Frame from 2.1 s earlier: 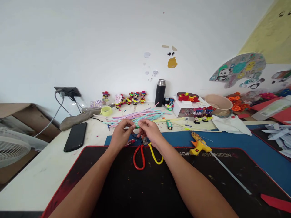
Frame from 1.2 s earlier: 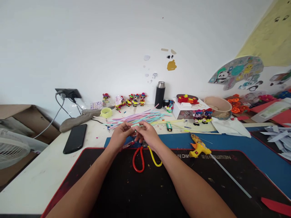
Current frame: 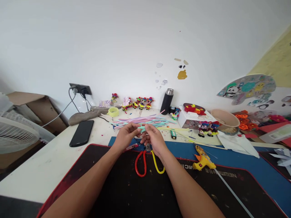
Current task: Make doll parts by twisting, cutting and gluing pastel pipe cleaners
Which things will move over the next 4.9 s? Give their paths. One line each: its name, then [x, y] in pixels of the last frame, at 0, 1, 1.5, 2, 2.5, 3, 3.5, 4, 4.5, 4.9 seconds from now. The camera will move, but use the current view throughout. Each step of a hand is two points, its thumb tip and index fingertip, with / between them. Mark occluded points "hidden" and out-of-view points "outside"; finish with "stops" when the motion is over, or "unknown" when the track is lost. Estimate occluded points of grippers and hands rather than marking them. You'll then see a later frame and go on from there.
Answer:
small mint-green pipe cleaner doll part: [142, 128] [140, 129] [141, 131] [141, 128] [141, 127] [141, 128] [141, 127] [140, 127] [139, 128] [131, 126]
left hand: [142, 129]/[141, 128] [145, 134]/[144, 126] [143, 129]/[143, 128] [141, 127]/[140, 126] [141, 128]/[139, 128] [142, 129]/[138, 129] [141, 128]/[138, 128] [141, 128]/[139, 126] [142, 130]/[139, 127] [136, 128]/[132, 123]

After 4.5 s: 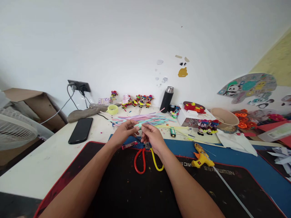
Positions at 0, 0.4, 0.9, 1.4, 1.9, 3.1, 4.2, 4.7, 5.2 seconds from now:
small mint-green pipe cleaner doll part: [139, 126] [130, 123] [132, 130] [131, 129] [131, 131] [127, 134] stops
left hand: [141, 128]/[139, 125] [135, 126]/[132, 120] [134, 132]/[133, 129] [133, 130]/[135, 128] [133, 131]/[131, 130] [123, 121]/[124, 122] [125, 123]/[127, 119] [134, 121]/[136, 119] [134, 113]/[135, 110]
right hand: [141, 126]/[140, 126] [145, 123]/[142, 124] [143, 124]/[142, 126] [141, 125]/[140, 128] [139, 128]/[138, 130] [142, 126]/[140, 128] [144, 126]/[142, 129] [141, 128]/[138, 131] [138, 130]/[136, 132]

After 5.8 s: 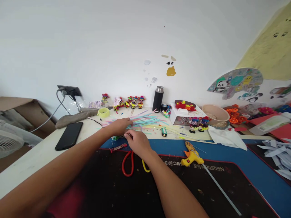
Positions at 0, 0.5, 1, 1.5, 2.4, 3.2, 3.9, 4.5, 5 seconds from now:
left hand: [129, 130]/[133, 126] [126, 114]/[128, 114] [127, 116]/[128, 117] [125, 114]/[126, 115] [116, 117]/[116, 115] [115, 121]/[116, 119] [118, 117]/[123, 116] [121, 118]/[124, 116] [123, 117]/[123, 118]
right hand: [126, 134]/[125, 135] [123, 136]/[123, 137] [122, 137]/[123, 139] stops

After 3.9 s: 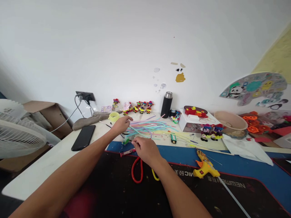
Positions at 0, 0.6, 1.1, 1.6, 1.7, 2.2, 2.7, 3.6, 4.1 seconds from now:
left hand: [128, 122]/[132, 120] [131, 123]/[134, 121] [132, 121]/[132, 123] [128, 122]/[131, 120] [130, 122]/[132, 121] [134, 127]/[134, 128] [134, 127]/[135, 127] [138, 123]/[139, 125] [136, 125]/[138, 125]

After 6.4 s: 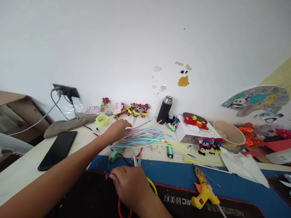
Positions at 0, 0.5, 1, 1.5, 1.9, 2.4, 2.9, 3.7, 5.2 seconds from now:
lavender pipe cleaner: hidden hidden hidden hidden hidden hidden [131, 125] [107, 193] [135, 184]
left hand: [130, 129]/[131, 128] [130, 127]/[132, 128] [128, 134]/[131, 133] [127, 130]/[130, 131] [126, 129]/[126, 130] [122, 135]/[122, 137] [115, 126]/[117, 125] [99, 153]/[94, 158] [117, 154]/[111, 157]
right hand: [110, 176]/[113, 177] [108, 182]/[110, 181] [106, 182]/[109, 182] [106, 184]/[108, 183] [105, 184]/[109, 184] [105, 184]/[109, 182] [110, 177]/[112, 178] [118, 165]/[115, 170] [126, 152]/[122, 159]

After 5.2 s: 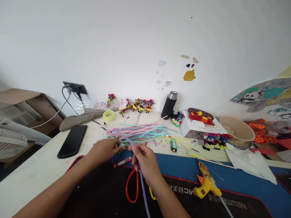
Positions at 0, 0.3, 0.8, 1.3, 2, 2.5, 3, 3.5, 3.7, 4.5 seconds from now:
small mint-green pipe cleaner doll part: [122, 146] [122, 147] [127, 140] [130, 136] [126, 137] [124, 149] stops
lavender pipe cleaner: [140, 173] [140, 173] [141, 170] [146, 163] [141, 169] [145, 170] [142, 178] [127, 137] [128, 135] [117, 130]
left hand: [123, 146]/[119, 149] [124, 149]/[121, 148] [131, 144]/[129, 140] [133, 139]/[133, 139] [129, 136]/[131, 135] [125, 154]/[129, 149] [132, 144]/[135, 144] [115, 123]/[118, 123] [129, 136]/[132, 134] [128, 134]/[130, 133]
right hand: [132, 145]/[129, 150] [130, 146]/[127, 152] [134, 144]/[130, 149] [140, 140]/[137, 144] [134, 144]/[132, 150] [138, 141]/[135, 146] [130, 147]/[128, 153] [134, 145]/[132, 149] [135, 145]/[133, 149] [136, 144]/[135, 148]

